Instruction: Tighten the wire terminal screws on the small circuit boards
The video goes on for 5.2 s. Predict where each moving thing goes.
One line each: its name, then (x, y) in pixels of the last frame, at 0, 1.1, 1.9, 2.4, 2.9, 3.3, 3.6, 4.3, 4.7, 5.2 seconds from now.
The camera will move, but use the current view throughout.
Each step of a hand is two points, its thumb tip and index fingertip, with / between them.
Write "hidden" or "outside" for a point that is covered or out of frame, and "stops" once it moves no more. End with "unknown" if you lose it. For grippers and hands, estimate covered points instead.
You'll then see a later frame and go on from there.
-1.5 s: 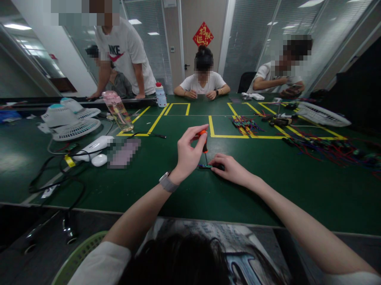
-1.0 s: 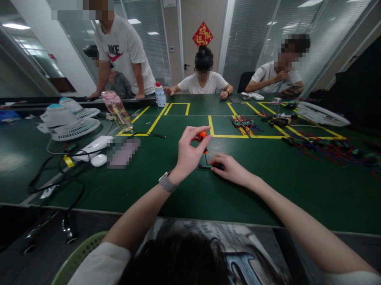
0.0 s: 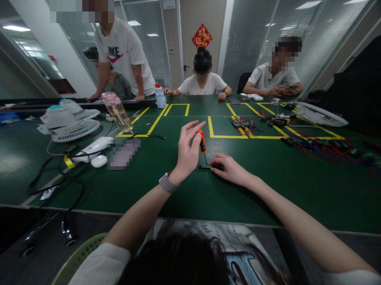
left hand: (201, 133)/(207, 124) (202, 134)/(209, 122) (201, 133)/(207, 124) (205, 134)/(208, 126) (207, 135)/(209, 129) (208, 136)/(209, 128) (200, 133)/(207, 123) (208, 136)/(210, 128) stops

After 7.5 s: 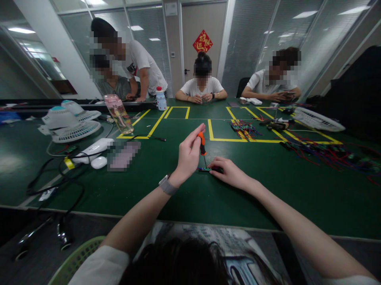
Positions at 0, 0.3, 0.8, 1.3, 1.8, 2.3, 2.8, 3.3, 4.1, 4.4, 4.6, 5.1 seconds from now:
orange and black screwdriver: (202, 150) (203, 152) (205, 152) (202, 151) (204, 151) (206, 152) (205, 150) (206, 150) (207, 150) (206, 162) (208, 149) (204, 150)
left hand: (200, 137)/(206, 125) (208, 140)/(210, 133) (209, 142)/(213, 133) (210, 141)/(210, 133) (209, 146)/(210, 134) (212, 150)/(214, 137) (206, 139)/(213, 132) (209, 146)/(213, 133) (211, 146)/(215, 131) (211, 147)/(219, 133) (212, 145)/(217, 131) (209, 139)/(211, 132)

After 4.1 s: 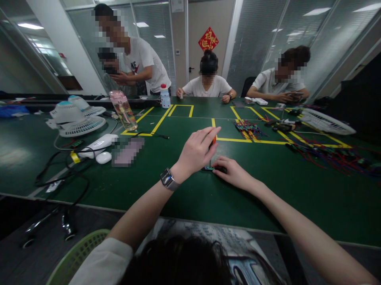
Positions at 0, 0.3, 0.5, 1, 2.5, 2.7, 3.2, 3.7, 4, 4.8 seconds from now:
orange and black screwdriver: (212, 149) (211, 161) (213, 147) (209, 149) stops
left hand: (217, 145)/(221, 129) (217, 146)/(225, 132) (218, 144)/(224, 130) (215, 137)/(217, 130) (209, 134)/(214, 128) stops

